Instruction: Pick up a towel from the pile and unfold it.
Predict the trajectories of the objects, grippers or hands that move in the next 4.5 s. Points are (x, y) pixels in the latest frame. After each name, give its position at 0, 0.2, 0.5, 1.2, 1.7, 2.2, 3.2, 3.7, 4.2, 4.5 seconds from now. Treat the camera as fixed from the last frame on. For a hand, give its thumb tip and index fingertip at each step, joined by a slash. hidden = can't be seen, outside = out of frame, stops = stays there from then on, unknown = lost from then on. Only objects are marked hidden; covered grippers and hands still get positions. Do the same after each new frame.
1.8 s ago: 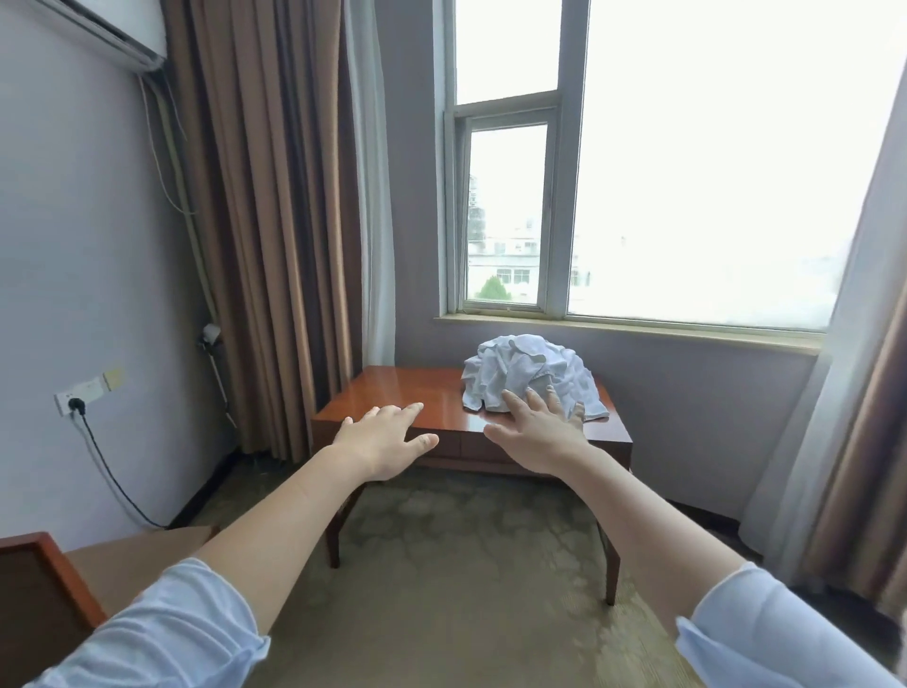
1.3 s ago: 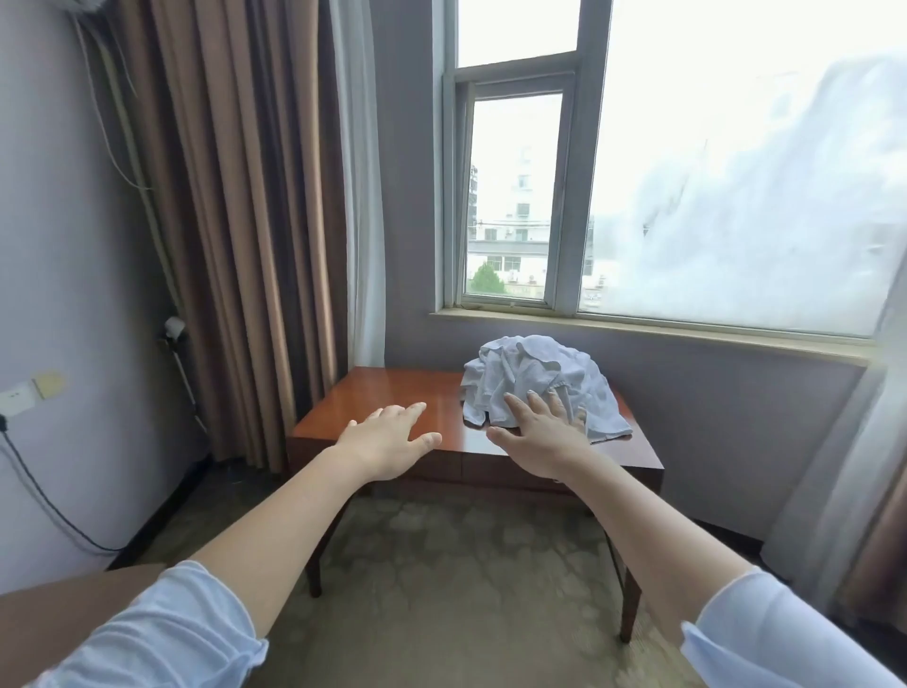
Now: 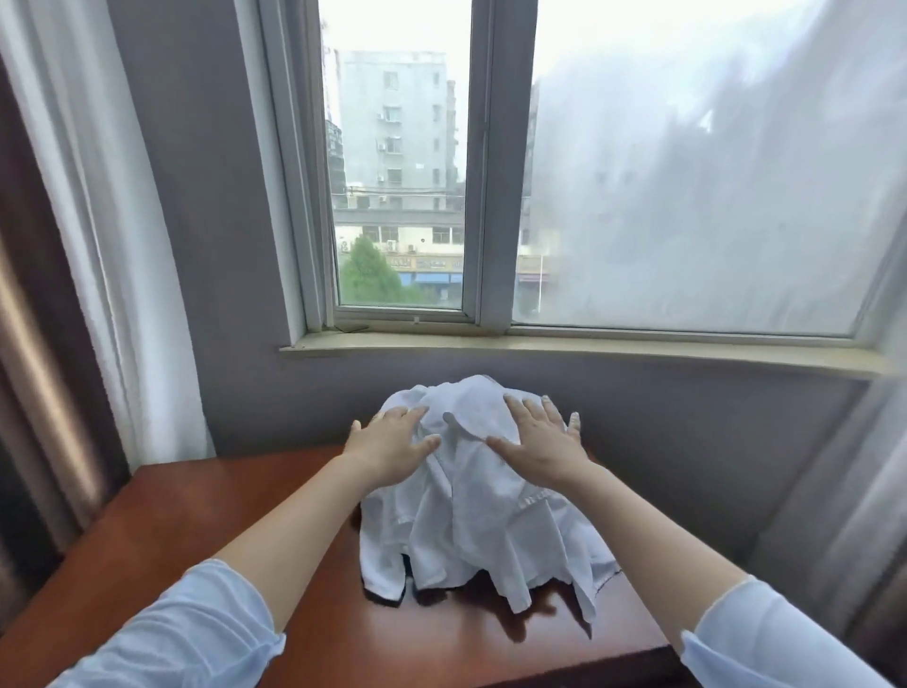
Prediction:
bunch of white towels: (475, 461) (475, 461) (475, 461) (477, 444) (471, 427) (356, 412) (191, 520) (187, 531) (190, 533) (186, 516)
left hand: (437, 433)/(424, 402) (446, 426)/(435, 400) (455, 414)/(441, 393) (470, 420)/(427, 400) (457, 392)/(436, 375) (330, 364)/(308, 344) (155, 491)/(149, 472) (149, 483)/(144, 464) (160, 483)/(142, 465) (254, 467)/(245, 446)
right hand: (489, 432)/(508, 390) (497, 422)/(514, 388) (495, 414)/(509, 386) (484, 423)/(511, 402) (476, 394)/(491, 377) (350, 363)/(375, 334) (191, 508)/(222, 463) (185, 492)/(208, 456) (202, 488)/(226, 464) (280, 466)/(289, 440)

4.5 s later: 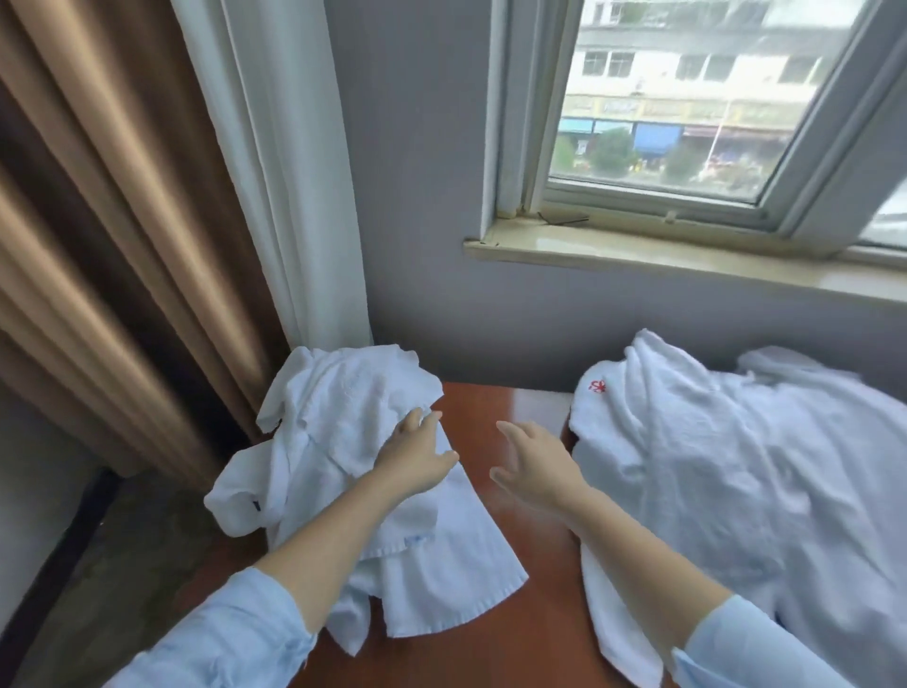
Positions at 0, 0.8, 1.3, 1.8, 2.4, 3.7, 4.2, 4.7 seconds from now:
bunch of white towels with red flower and blue mark: (680, 468) (680, 468) (680, 468) (671, 466) (711, 465) (354, 470) (381, 475) (360, 474)
left hand: (454, 449)/(436, 407) (696, 452)/(664, 401) (691, 438)/(610, 386) (682, 440)/(636, 425) (721, 413)/(687, 403) (299, 407)/(229, 357) (340, 459)/(338, 411) (321, 443)/(324, 400)
right hand: (493, 461)/(499, 415) (773, 471)/(783, 418) (712, 452)/(733, 398) (698, 450)/(723, 437) (763, 418)/(780, 394) (353, 403)/(336, 350) (369, 471)/(376, 408) (361, 460)/(368, 402)

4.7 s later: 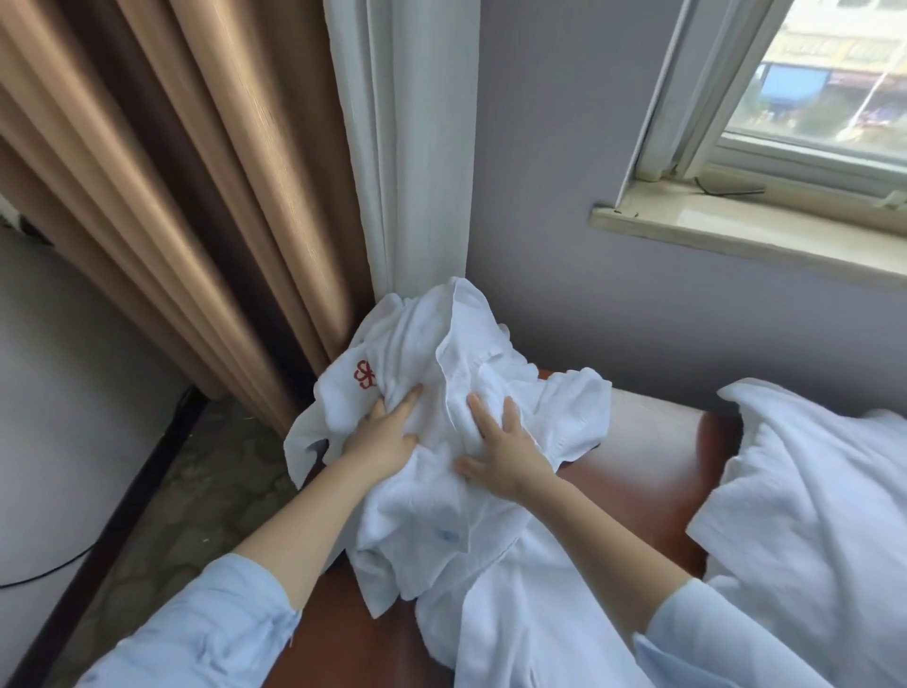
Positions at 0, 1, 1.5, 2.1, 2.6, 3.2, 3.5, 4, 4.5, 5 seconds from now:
bunch of white towels with red flower and blue mark: (439, 454) (393, 415) (393, 415) (393, 415) (393, 415) (393, 415) (393, 415) (393, 415) (393, 415) hidden
bunch of white towels with red flower: (808, 504) (808, 504) (808, 504) (791, 539) (848, 537) (777, 546) (601, 477) (477, 456) (469, 438) (463, 437)
left hand: (414, 430)/(420, 381) (901, 592)/(848, 518) (886, 535)/(810, 460) (859, 520)/(781, 460) outside outside/(838, 459) (637, 422)/(577, 378) (436, 401)/(377, 323) (419, 386)/(401, 366) (426, 389)/(403, 350)
right hand: (458, 460)/(470, 393) outside outside (906, 529)/outside outside outside (731, 442)/(756, 460) (478, 405)/(477, 348) (482, 465)/(490, 380) (481, 478)/(499, 381)

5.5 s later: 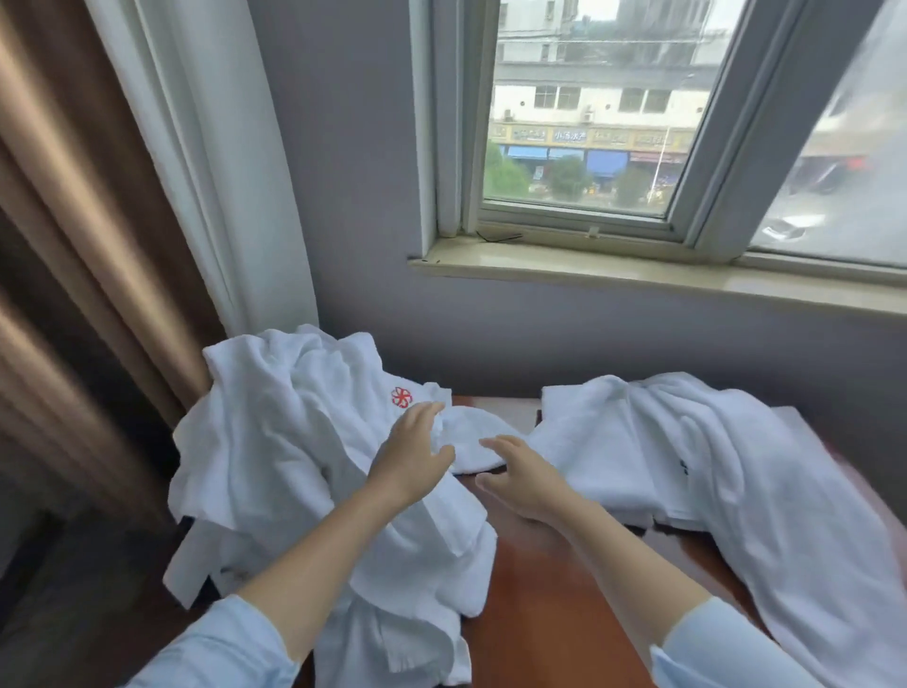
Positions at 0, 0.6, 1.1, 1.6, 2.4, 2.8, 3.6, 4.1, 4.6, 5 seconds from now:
white hand towel: (787, 504) (787, 504) (787, 504) (761, 489) (726, 446) (534, 443) (327, 534) (291, 498) stops
left hand: (447, 443)/(440, 400) (656, 465)/(638, 423) (741, 468)/(693, 421) (743, 454)/(680, 416) (701, 385)/(662, 342) (507, 372)/(453, 323) (292, 498)/(262, 437) (409, 440)/(414, 398) (541, 444)/(532, 415) (553, 437)/(524, 425)
right hand: (481, 474)/(483, 436) (704, 482)/(699, 441) (793, 476)/(795, 442) (756, 451)/(795, 425) (744, 385)/(736, 363) (545, 370)/(540, 342) (335, 497)/(331, 430) (429, 469)/(414, 429) (597, 463)/(588, 434) (612, 451)/(603, 428)

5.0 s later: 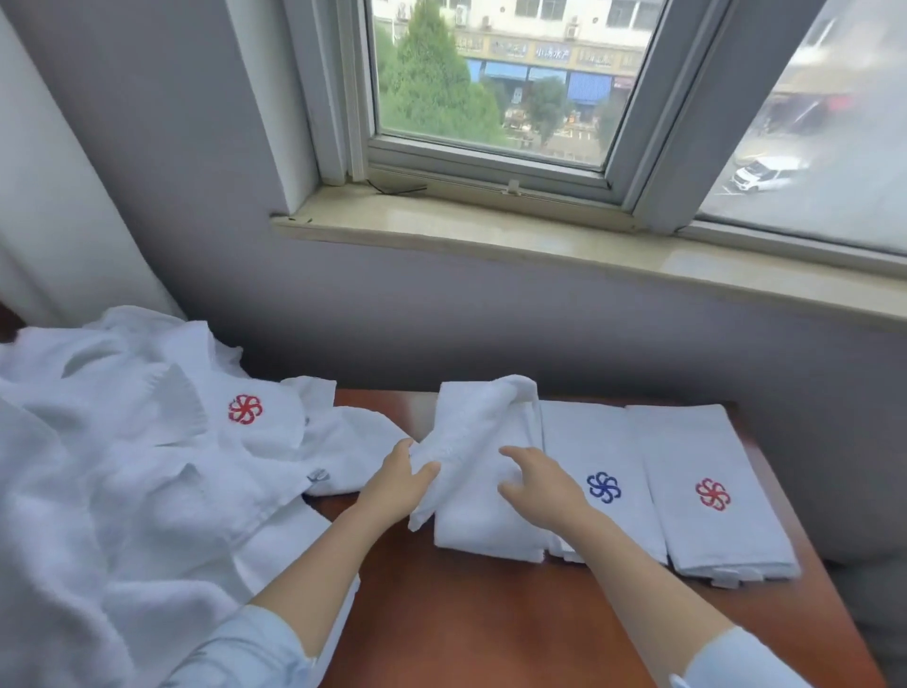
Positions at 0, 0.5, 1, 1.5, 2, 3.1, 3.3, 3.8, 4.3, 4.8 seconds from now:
white hand towel: (71, 546) (71, 546) (71, 546) (71, 546) (71, 546) (71, 546) (71, 546) (144, 593) (96, 661) outside
left hand: (437, 458)/(411, 436) (456, 468)/(441, 438) (530, 469)/(524, 468) (447, 453)/(431, 426) (475, 497)/(471, 433) (52, 587)/(60, 542) outside (15, 550)/outside outside outside
right hand: (502, 480)/(501, 444) (519, 495)/(509, 463) (556, 457)/(562, 430) (542, 473)/(534, 442) (541, 508)/(529, 447) (208, 546)/(190, 490) (89, 539)/(73, 471) (78, 505)/(40, 485) (98, 504)/(80, 477) outside

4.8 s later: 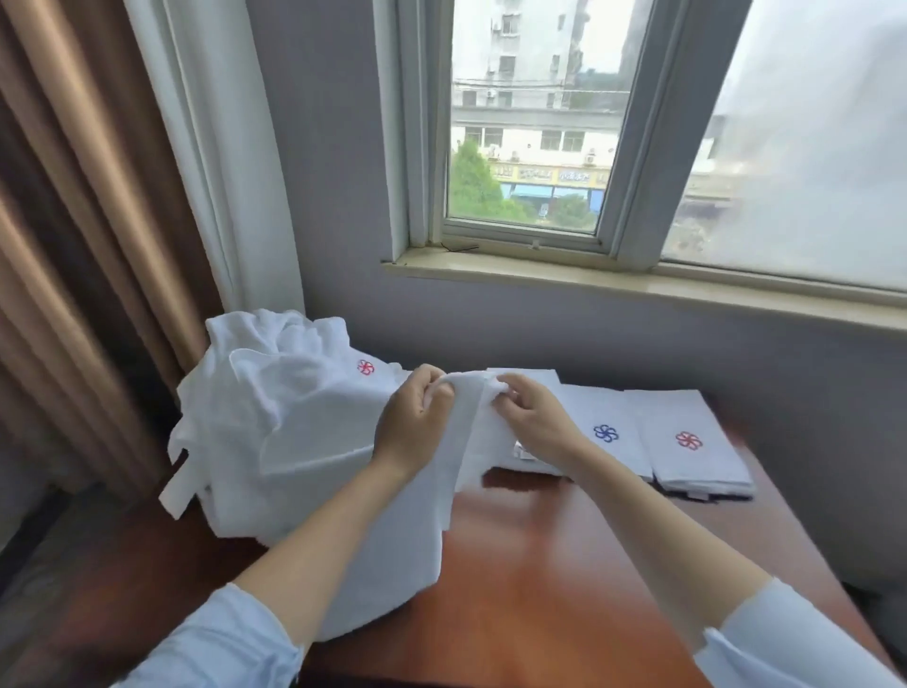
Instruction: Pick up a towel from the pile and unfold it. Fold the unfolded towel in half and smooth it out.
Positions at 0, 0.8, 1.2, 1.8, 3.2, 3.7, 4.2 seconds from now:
white hand towel: (404, 496) (603, 562) (571, 448) (529, 549) (592, 553) (636, 562) (641, 578)
left hand: (447, 384)/(446, 399) (636, 443)/(616, 435) (615, 348)/(556, 359) (536, 539)/(524, 556) (656, 512)/(662, 481) (737, 565)/(741, 544) (605, 531)/(618, 525)
right hand: (496, 396)/(490, 404) (707, 485)/(704, 498) (703, 376)/(700, 391) (605, 587)/(597, 597) (724, 499)/(727, 511) (825, 553)/(821, 539) (670, 539)/(654, 522)

